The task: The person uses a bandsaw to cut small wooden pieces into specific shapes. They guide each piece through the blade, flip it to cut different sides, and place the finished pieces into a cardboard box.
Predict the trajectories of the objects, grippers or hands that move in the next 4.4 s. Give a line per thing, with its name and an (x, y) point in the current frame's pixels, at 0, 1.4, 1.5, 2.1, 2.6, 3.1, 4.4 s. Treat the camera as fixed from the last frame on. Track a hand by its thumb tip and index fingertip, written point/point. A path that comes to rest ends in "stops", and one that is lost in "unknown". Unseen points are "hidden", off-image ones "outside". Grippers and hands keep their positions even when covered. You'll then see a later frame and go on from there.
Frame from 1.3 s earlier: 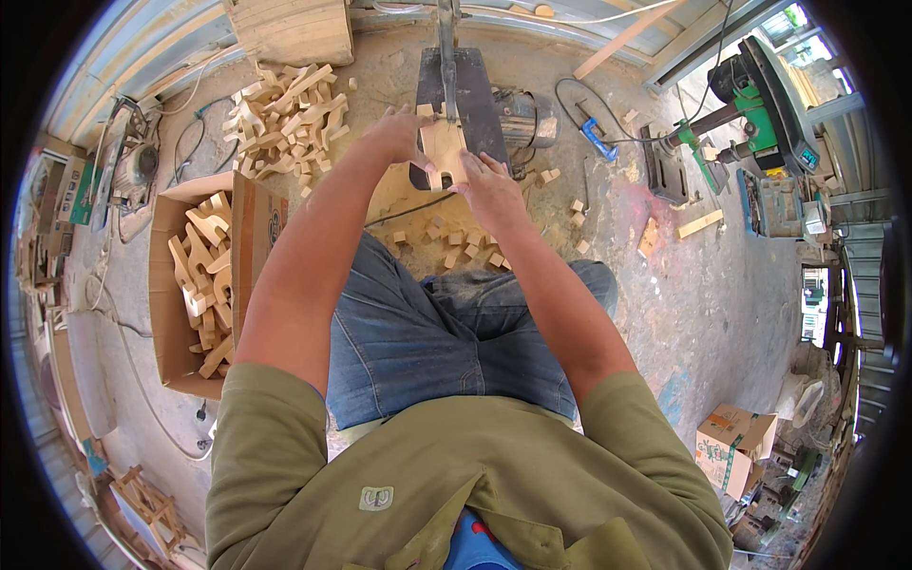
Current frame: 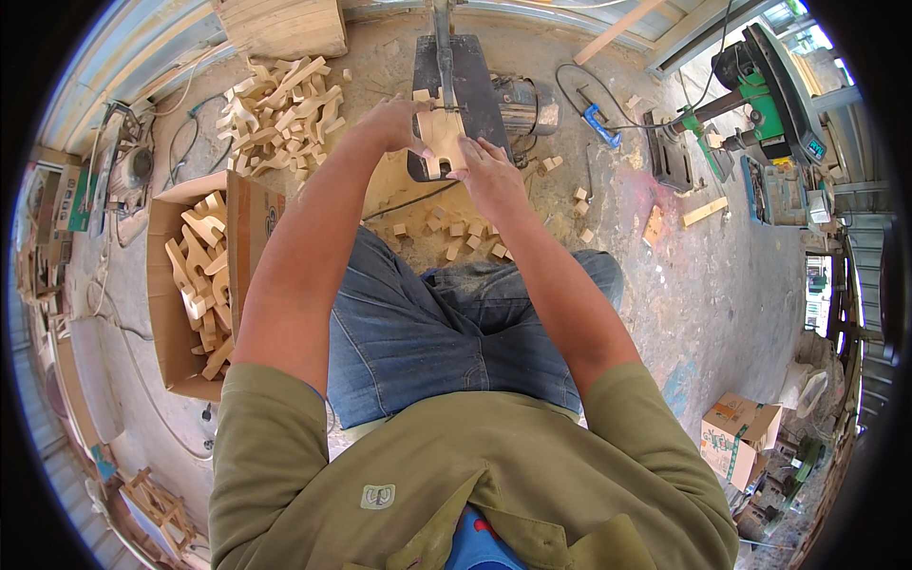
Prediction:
left hand: (420, 158)/(429, 101) (423, 154)/(427, 99) (423, 154)/(427, 98) (424, 152)/(425, 97) (430, 152)/(421, 97) (436, 150)/(417, 98) (431, 155)/(418, 117)

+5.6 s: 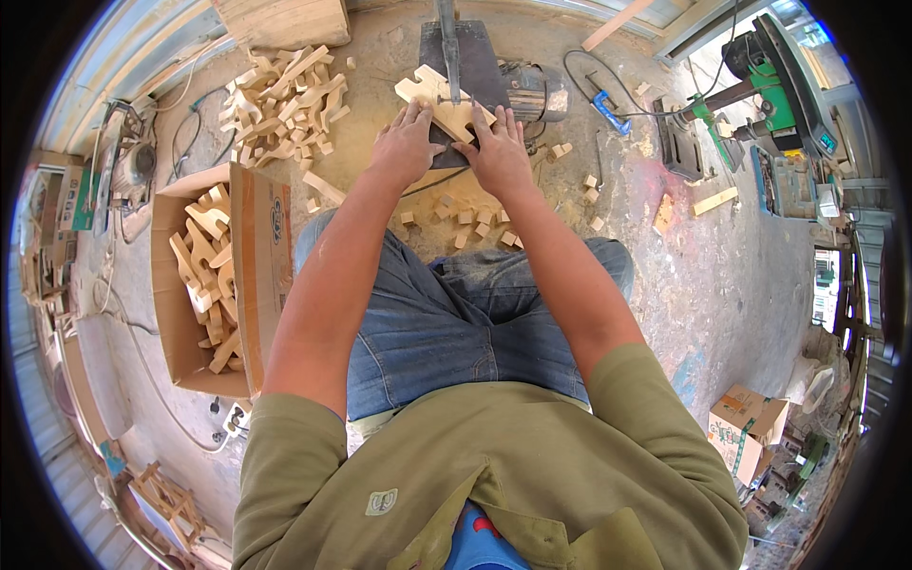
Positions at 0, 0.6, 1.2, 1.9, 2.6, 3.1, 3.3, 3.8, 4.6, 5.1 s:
right hand: (456, 142)/(478, 103) (458, 140)/(478, 100) (461, 138)/(477, 95) (465, 134)/(473, 91) (469, 132)/(472, 88) (465, 132)/(474, 87) (465, 131)/(475, 86) (461, 131)/(477, 89) (462, 129)/(483, 89) (475, 132)/(481, 92)

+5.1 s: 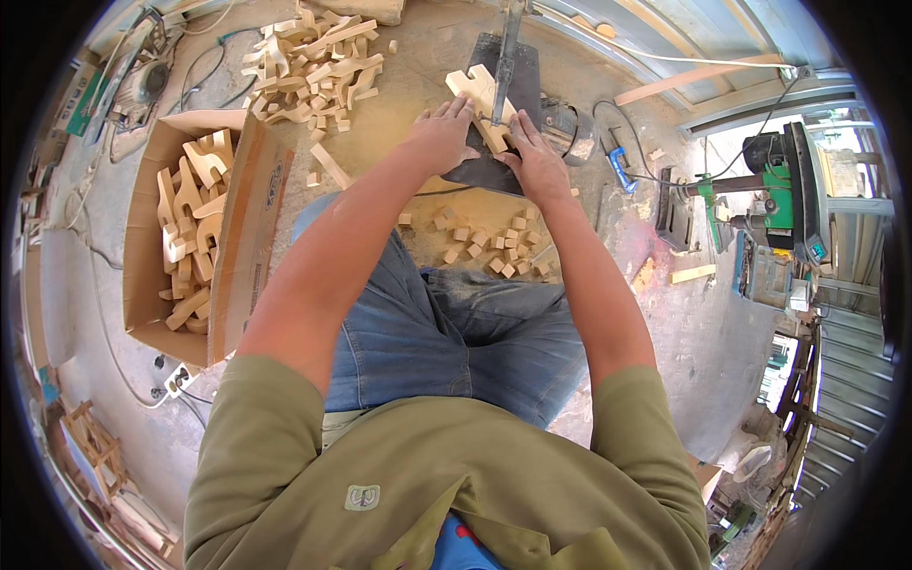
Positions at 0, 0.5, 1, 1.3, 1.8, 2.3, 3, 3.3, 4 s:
notched wooden block: (483, 105) (484, 106) (490, 106) (494, 106) (496, 105) (498, 104) stops
left hand: (474, 152)/(468, 101) (474, 162)/(473, 114) (475, 157)/(478, 108) (472, 154)/(479, 107) (469, 149)/(483, 105) (465, 140)/(485, 105) stops

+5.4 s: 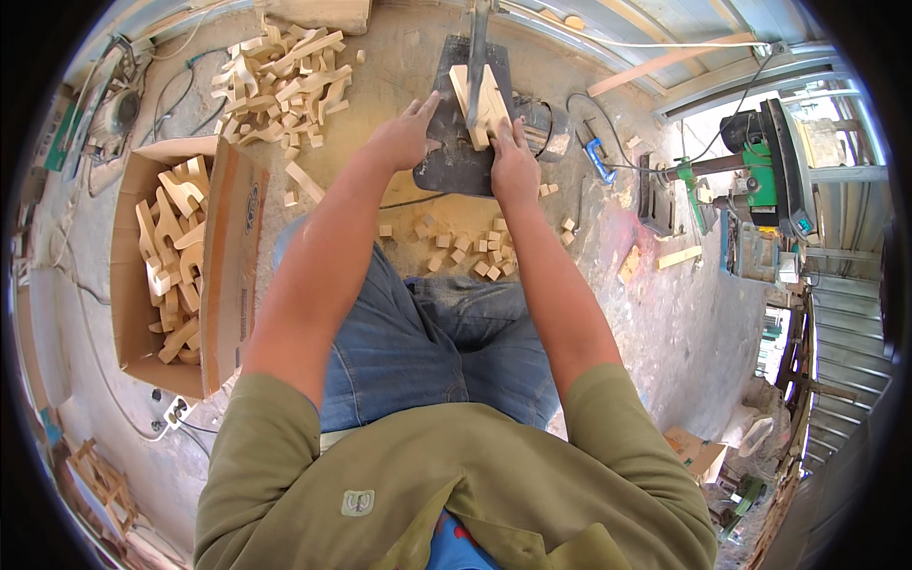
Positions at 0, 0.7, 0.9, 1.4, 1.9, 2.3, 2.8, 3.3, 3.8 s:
notched wooden block: (483, 104) (491, 156) (489, 154) (480, 152) (489, 158) (486, 160) (477, 178) (488, 180) (497, 179)
curved wooden cutout: hidden hidden hidden (491, 200) (414, 183) (132, 276) hidden hidden hidden
left hand: (433, 144)/(434, 91) (481, 207)/(467, 212) (477, 202)/(466, 207) (472, 224)/(454, 200) (388, 203)/(377, 187) (212, 233)/(178, 216) (461, 224)/(438, 196) (473, 216)/(458, 202) (462, 183)/(451, 151)
right hand: (496, 142)/(507, 120) (496, 211)/(503, 207) (495, 207)/(494, 202) (508, 207)/(490, 207) (521, 209)/(502, 210) (512, 211)/(495, 215) (488, 239)/(473, 244) (481, 236)/(461, 240) (481, 189)/(467, 194)

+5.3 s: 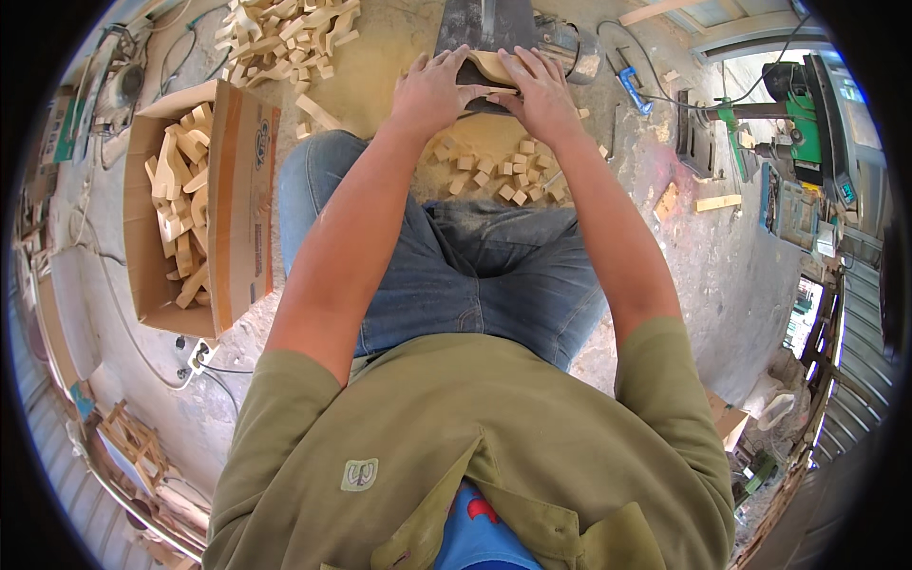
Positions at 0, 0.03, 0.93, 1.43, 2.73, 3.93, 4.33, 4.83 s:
left hand: (483, 88)/(461, 45) (483, 88)/(461, 45) (496, 90)/(463, 49) (489, 89)/(463, 44) (462, 79)/(472, 37) (462, 86)/(471, 61) (460, 83)/(470, 57) (478, 98)/(466, 58)
right hand: (490, 96)/(500, 51) (491, 96)/(500, 51) (505, 91)/(500, 47) (500, 91)/(500, 47) (470, 92)/(502, 53) (472, 89)/(501, 53) (474, 88)/(501, 56) (472, 103)/(504, 60)

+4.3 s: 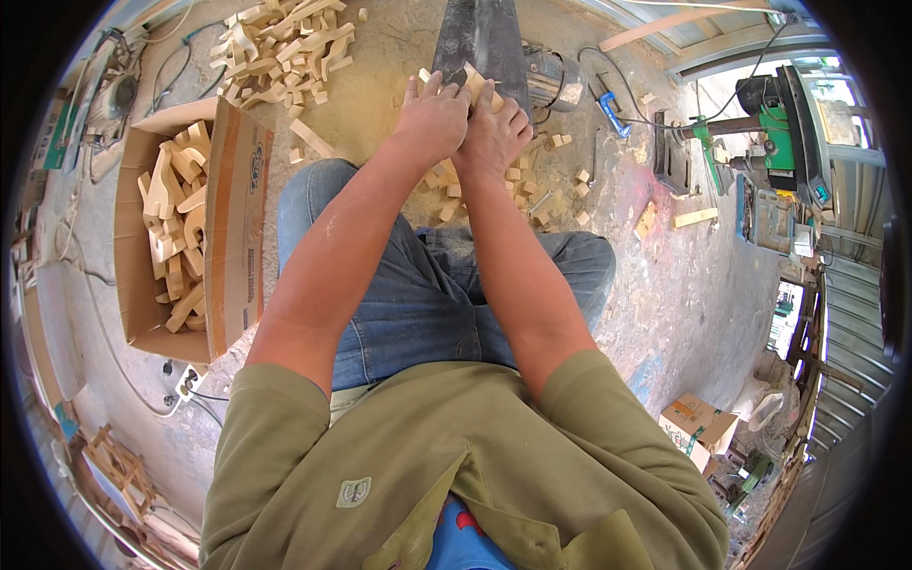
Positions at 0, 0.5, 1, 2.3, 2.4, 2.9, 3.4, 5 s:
notched wooden block: (477, 88) (477, 103) (477, 109) (466, 106) (464, 105) (462, 103) stops
left hand: (453, 112)/(462, 86) (469, 127)/(458, 87) (474, 152)/(456, 86) (442, 144)/(455, 76) (440, 143)/(456, 75) (433, 139)/(457, 74) (431, 138)/(456, 73) (435, 130)/(450, 69)
right hand: (464, 117)/(492, 85) (463, 131)/(494, 90) (493, 142)/(495, 102) (469, 141)/(487, 104) (468, 140)/(486, 103) (464, 138)/(483, 102) (461, 138)/(482, 104) (462, 131)/(479, 94)

